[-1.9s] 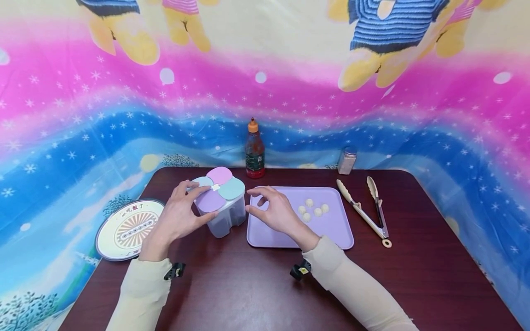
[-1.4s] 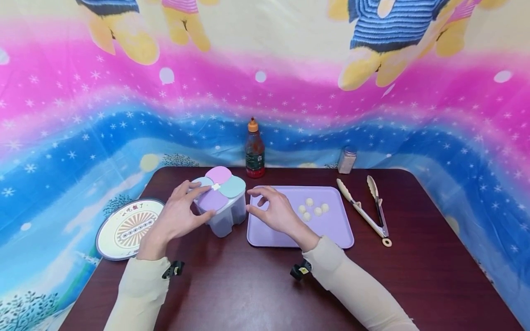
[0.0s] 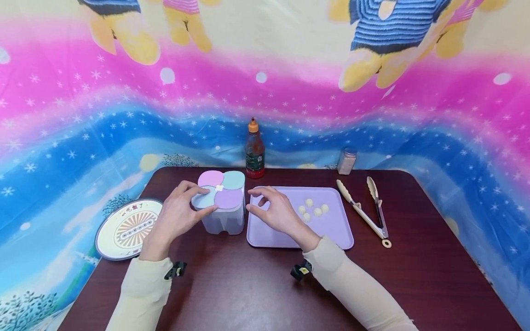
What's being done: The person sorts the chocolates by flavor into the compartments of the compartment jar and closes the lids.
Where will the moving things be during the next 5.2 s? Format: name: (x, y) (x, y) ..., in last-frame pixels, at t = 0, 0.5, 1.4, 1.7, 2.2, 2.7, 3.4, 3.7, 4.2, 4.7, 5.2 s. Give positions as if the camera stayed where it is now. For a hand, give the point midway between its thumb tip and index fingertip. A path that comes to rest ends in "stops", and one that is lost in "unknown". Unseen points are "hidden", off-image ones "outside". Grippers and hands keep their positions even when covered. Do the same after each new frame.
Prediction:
purple flip lid: (228, 199) (229, 199) (229, 199) (229, 199) (229, 200) (229, 199) (229, 198) (229, 198) (229, 197) (225, 186) (223, 183)
right hand: (250, 201) (244, 202) (239, 202) (237, 202) (238, 202) (238, 201) (238, 201) (237, 201) (239, 200) (251, 196) (270, 193)

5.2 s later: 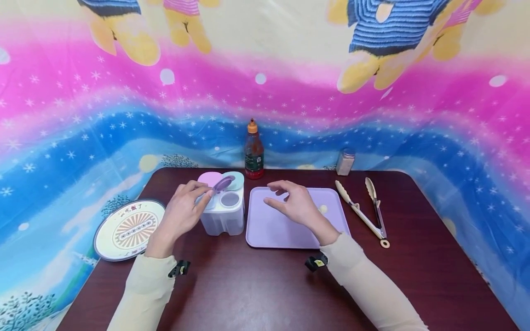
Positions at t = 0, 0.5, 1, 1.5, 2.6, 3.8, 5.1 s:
right hand: (269, 194) (291, 188) (314, 187) (336, 188) (369, 204) (373, 219) (377, 208)

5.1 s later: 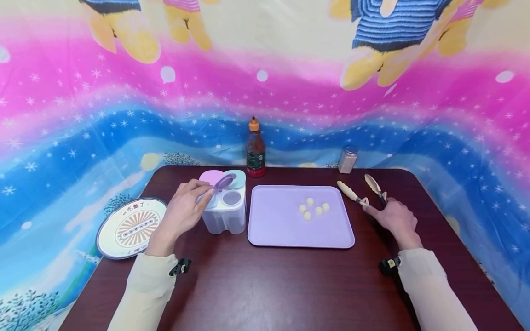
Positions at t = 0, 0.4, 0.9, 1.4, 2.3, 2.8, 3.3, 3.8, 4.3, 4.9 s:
cream-tipped metal tongs: (373, 202) (373, 202) (370, 198) (357, 199) (342, 205) (342, 205) (342, 205) (338, 205) (331, 202) (318, 199)
white chocolate ball: (310, 201) (310, 201) (310, 201) (310, 201) (310, 201) (310, 199) (310, 198) (308, 195) (299, 189) (284, 183)
right hand: (380, 206) (381, 205) (375, 199) (362, 201) (351, 206) (349, 208) (349, 209) (346, 209) (339, 206) (326, 202)

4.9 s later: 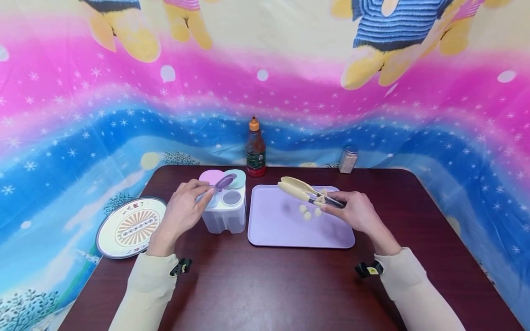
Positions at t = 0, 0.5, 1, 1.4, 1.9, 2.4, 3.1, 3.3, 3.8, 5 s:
cream-tipped metal tongs: (318, 199) (302, 197) (282, 197) (274, 201) (272, 202) (276, 202) (308, 200) (316, 201) (327, 208) (331, 208)
white chocolate ball: (284, 183) (265, 182) (242, 184) (233, 188) (231, 193) (238, 225) stops
right hand: (326, 202) (310, 202) (289, 202) (281, 205) (279, 207) (283, 206) (315, 205) (322, 206) (333, 211) (339, 210)

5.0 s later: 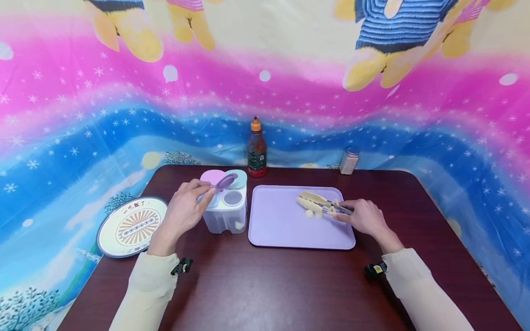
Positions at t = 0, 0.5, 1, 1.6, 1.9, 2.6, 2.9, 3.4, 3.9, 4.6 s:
cream-tipped metal tongs: (332, 209) (332, 209) (331, 209) (326, 204) (317, 200) (296, 199) (284, 199) (271, 199) (268, 201) (277, 202)
white chocolate ball: (303, 203) (303, 202) (301, 200) (293, 193) (282, 187) (258, 184) (246, 184) (231, 185) (229, 184) (232, 221)
right hand: (340, 211) (339, 212) (339, 212) (333, 209) (325, 205) (303, 204) (292, 204) (278, 204) (274, 206) (282, 206)

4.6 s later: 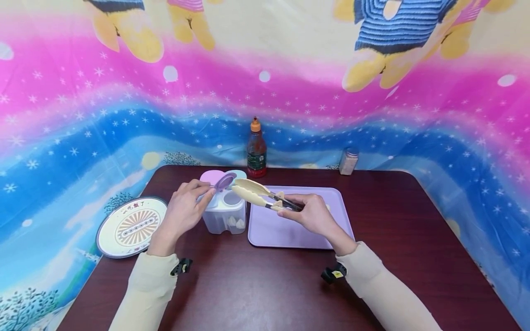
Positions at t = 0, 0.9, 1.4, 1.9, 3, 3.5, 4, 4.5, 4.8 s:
cream-tipped metal tongs: (277, 202) (313, 206) (323, 212) (332, 219) (333, 223) (331, 222) (324, 215) (315, 210) (306, 206)
white chocolate ball: (308, 216) (308, 216) (308, 216) hidden (306, 214) (302, 212) (294, 204) (280, 197) (271, 193)
right hand: (282, 206) (319, 211) (331, 217) (339, 222) (342, 227) (339, 225) (332, 220) (321, 215) (313, 212)

